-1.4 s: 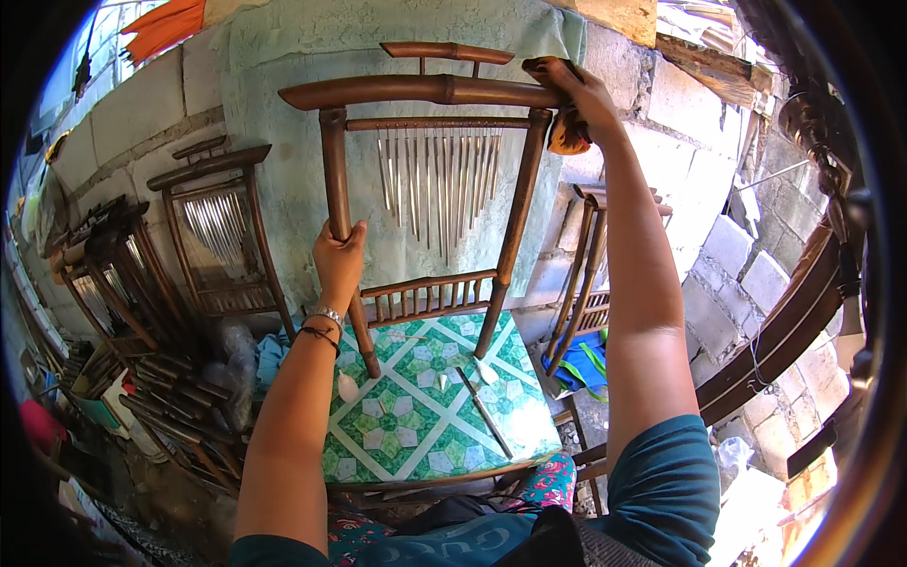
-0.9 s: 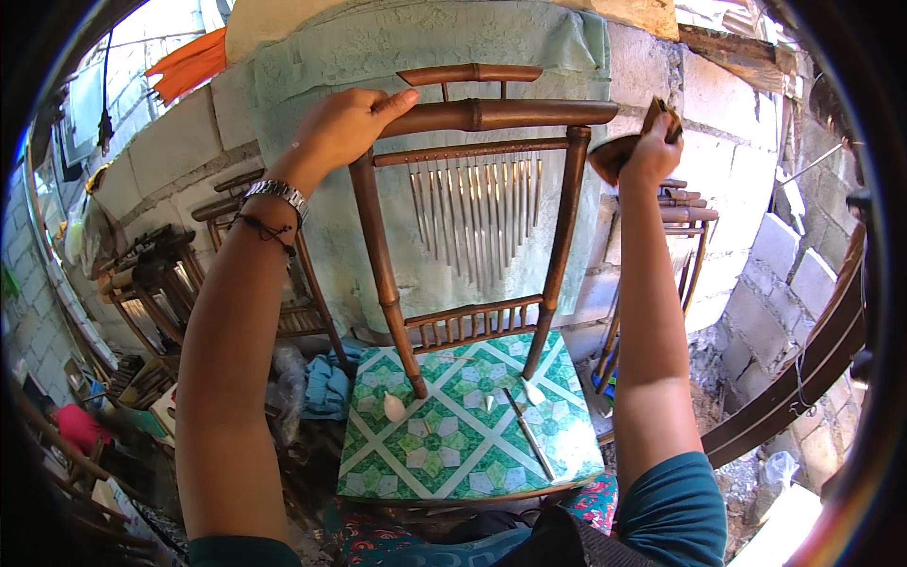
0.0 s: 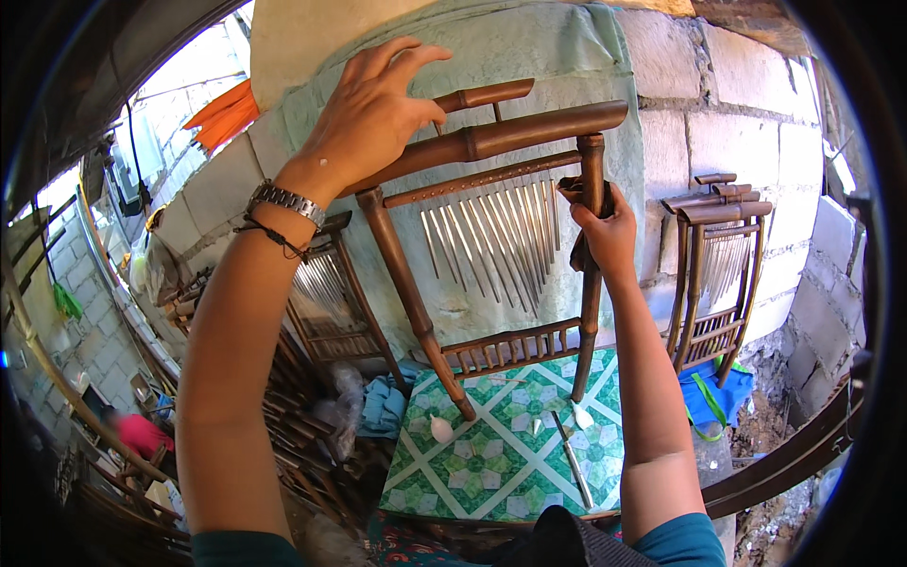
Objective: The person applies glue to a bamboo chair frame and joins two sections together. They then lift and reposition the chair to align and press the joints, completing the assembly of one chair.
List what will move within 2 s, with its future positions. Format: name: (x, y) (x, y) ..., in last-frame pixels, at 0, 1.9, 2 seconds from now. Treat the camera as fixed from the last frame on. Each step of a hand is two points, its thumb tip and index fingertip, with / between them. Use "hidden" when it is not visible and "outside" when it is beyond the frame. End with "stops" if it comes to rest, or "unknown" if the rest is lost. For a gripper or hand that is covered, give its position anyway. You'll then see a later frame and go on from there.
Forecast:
left hand: (428, 117)/(436, 113) (439, 118)/(429, 107) (432, 124)/(416, 127)

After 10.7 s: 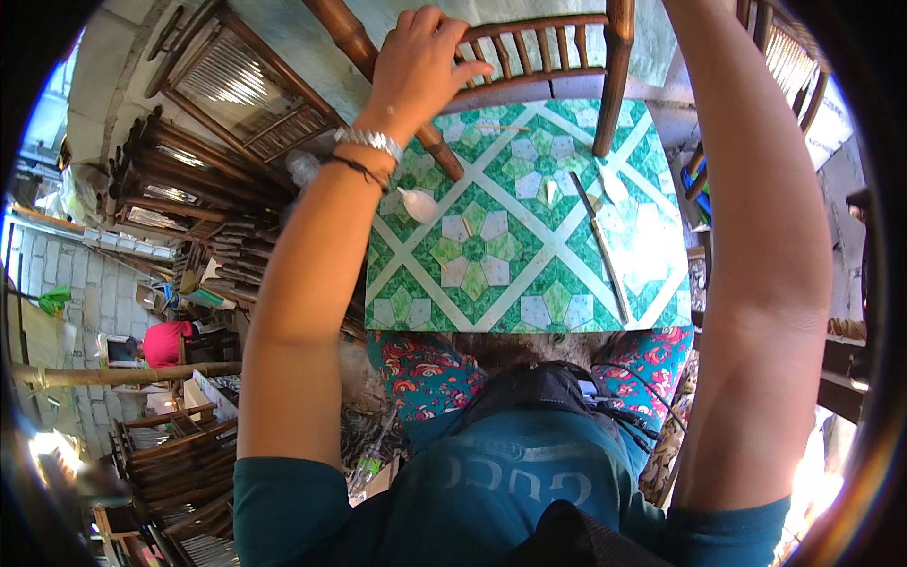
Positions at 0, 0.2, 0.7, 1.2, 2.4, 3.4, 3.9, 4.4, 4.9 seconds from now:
bamboo frame with metal chime tubes: (489, 11) outside outside outside outside outside outside outside outside
stained orange-brown cloth: hidden outside (699, 6) outside outside outside outside outside outside
left hand: (489, 70)/(460, 30) outside outside outside outside unknown

